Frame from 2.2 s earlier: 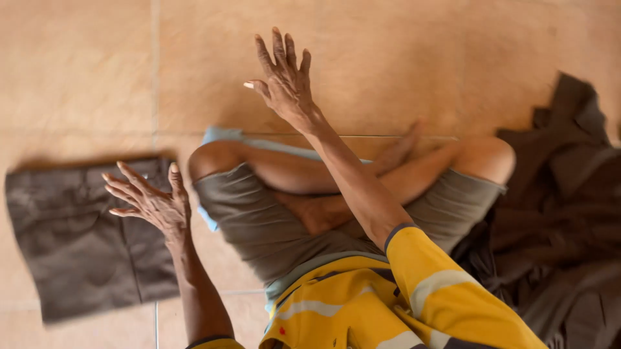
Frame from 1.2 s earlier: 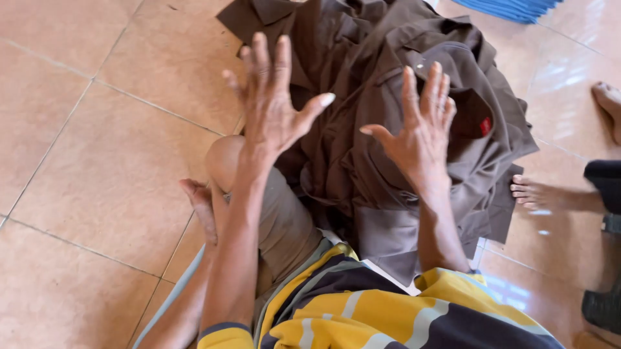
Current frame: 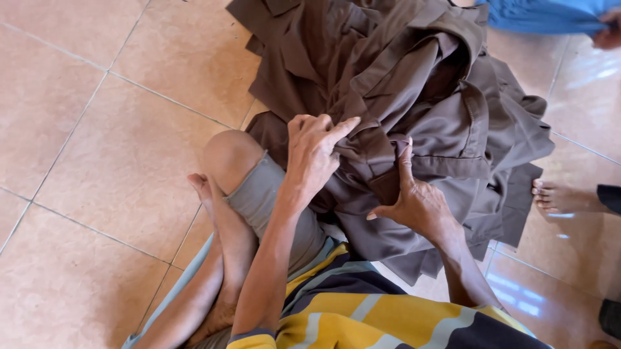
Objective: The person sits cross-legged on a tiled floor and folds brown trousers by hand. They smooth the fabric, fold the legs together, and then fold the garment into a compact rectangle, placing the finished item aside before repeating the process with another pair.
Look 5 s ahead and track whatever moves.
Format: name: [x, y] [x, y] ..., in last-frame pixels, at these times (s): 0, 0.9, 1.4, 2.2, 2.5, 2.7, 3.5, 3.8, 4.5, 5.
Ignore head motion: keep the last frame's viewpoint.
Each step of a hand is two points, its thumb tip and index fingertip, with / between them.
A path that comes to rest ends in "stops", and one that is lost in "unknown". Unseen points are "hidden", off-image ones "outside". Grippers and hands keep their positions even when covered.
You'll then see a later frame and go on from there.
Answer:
brown trousers: [408, 145] [191, 119] [135, 218] [100, 275] outside outside [115, 269] [114, 259] [121, 274] [117, 280]
left hand: [337, 152]/[358, 122] [106, 210]/[94, 230] [107, 295]/[87, 313] [108, 297]/[119, 286] outside outside/[101, 325] outside [149, 249]/[123, 245] [128, 274]/[135, 271] [120, 281]/[132, 290]
right hand: [367, 216]/[407, 143] [182, 153]/[181, 127] [143, 248]/[89, 236] [124, 310]/[119, 300] outside/[110, 348] [114, 276]/[121, 269] [150, 267]/[157, 253] [163, 246]/[149, 214] [114, 218]/[127, 210] [122, 196]/[128, 186]

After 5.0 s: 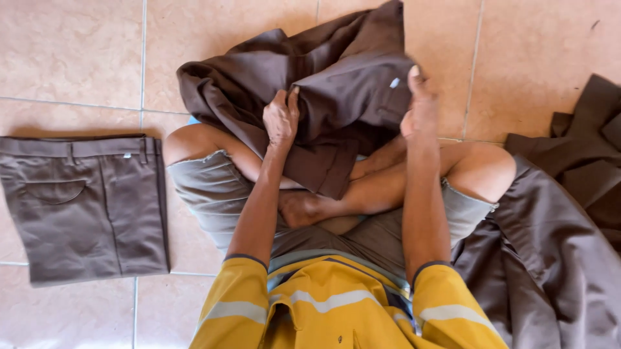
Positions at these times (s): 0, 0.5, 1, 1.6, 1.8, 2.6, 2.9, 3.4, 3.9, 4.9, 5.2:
brown trousers: [306, 92] [315, 80] [317, 80] [321, 75] [314, 80] [296, 89] [299, 88] [285, 84] [284, 78] [292, 107] [278, 110]
left hand: [296, 90]/[287, 105] [342, 122]/[316, 81] [340, 131]/[329, 83] [381, 95]/[382, 69] [326, 74]/[324, 81] [231, 54]/[220, 52] [328, 82]/[322, 83] [281, 65]/[280, 61] [283, 66]/[284, 64] [320, 99]/[336, 107] [330, 101]/[338, 104]
right hand: [409, 69]/[413, 66] [422, 70]/[415, 65] [390, 80]/[393, 70] [381, 98]/[370, 84] [382, 90]/[384, 67] [374, 113]/[378, 114] [370, 124]/[378, 116] [376, 134]/[393, 108] [374, 117]/[396, 115] [350, 102]/[362, 75] [345, 92]/[353, 85]

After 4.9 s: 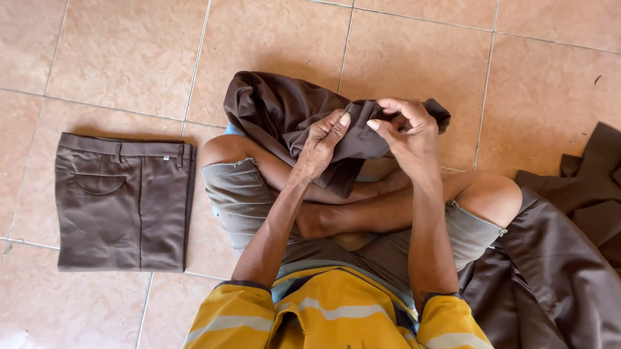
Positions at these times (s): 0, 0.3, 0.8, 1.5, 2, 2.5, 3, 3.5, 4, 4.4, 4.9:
brown trousers: [320, 121] [308, 123] [284, 99] [327, 107] [357, 86] [350, 99] [353, 99] [350, 91] [343, 81] [356, 77] [346, 90]
left hand: [345, 117]/[358, 126] [353, 119]/[360, 123] [226, 63]/[225, 69] [208, 94]/[207, 98] [197, 101]/[196, 107] [202, 98]/[199, 103] [202, 96]/[199, 99] [199, 97]/[198, 101] [204, 93]/[202, 96] [203, 74]/[185, 82] [374, 123]/[373, 87]
right hand: [371, 120]/[383, 99] [367, 112]/[375, 106] [326, 160]/[332, 159] [375, 153]/[380, 139] [498, 100]/[527, 87] [372, 135]/[382, 119] [412, 106]/[407, 96] [363, 119]/[365, 116] [430, 106]/[423, 96] [443, 97]/[435, 93] [403, 108]/[398, 105]

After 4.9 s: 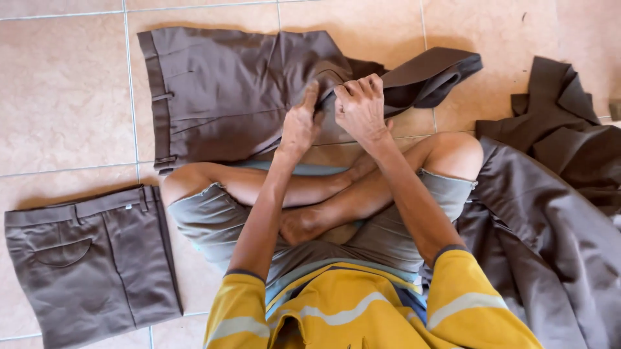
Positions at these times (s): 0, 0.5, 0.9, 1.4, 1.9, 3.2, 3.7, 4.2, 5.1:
brown trousers: [286, 92] [256, 86] [252, 55] [272, 89] [259, 91] [253, 96] [255, 99] [255, 92] [253, 93]
left hand: [324, 116]/[312, 81] [141, 65]/[148, 47] [98, 50]/[105, 36] [183, 144]/[183, 131] [235, 139]/[229, 121] [261, 138]/[258, 133] [262, 138]/[262, 135] [256, 129]/[257, 130] [258, 136]/[259, 136]
right hand: [345, 96]/[339, 94] [366, 96]/[366, 94] [421, 46]/[414, 25] [358, 123]/[359, 119] [375, 101]/[381, 97] [372, 97]/[380, 97] [371, 96]/[381, 98] [375, 96]/[379, 100] [371, 92]/[375, 95]

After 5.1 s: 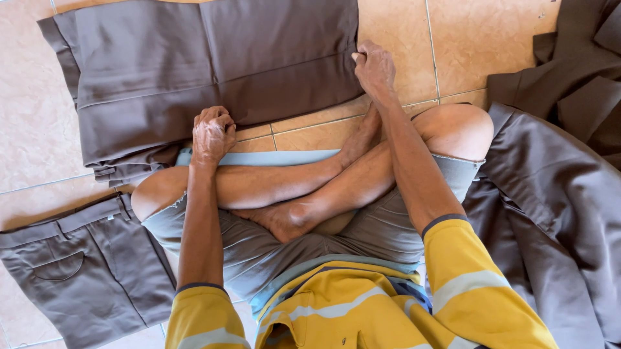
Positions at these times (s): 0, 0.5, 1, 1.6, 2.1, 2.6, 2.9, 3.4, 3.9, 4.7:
brown trousers: [213, 78] [215, 77] [219, 73] [183, 90] [217, 71] [249, 68] [254, 68] [241, 73] [231, 80] [241, 81]
left hand: [229, 127]/[230, 128] [237, 129]/[235, 124] [247, 130]/[243, 120] [265, 136]/[265, 118] [275, 139]/[272, 118] [264, 134]/[256, 116] [273, 139]/[270, 125] [272, 142]/[273, 131] [275, 124]/[265, 128] [259, 121]/[251, 121]
right hand: [357, 55]/[363, 59] [357, 63]/[353, 37] [365, 54]/[373, 58] [286, 62]/[298, 50] [370, 40]/[377, 35] [389, 62]/[403, 38] [397, 55]/[407, 41] [370, 37]/[362, 33] [383, 41]/[392, 47] [387, 49]/[399, 46]

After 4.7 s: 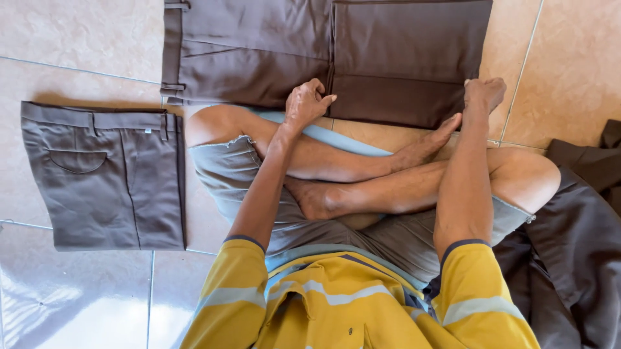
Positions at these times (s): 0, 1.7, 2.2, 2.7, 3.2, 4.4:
brown trousers: [325, 53] [315, 52] [349, 49] [348, 65] [343, 65] hidden
left hand: [332, 99]/[323, 95] [367, 116]/[366, 114] [371, 123]/[375, 125] [281, 74]/[273, 66] [265, 65]/[255, 56] unknown
right hand: [469, 80]/[482, 82] [308, 48]/[314, 54] [412, 81]/[419, 87] [423, 88]/[422, 95] [405, 93]/[419, 85] [387, 87]/[406, 76]

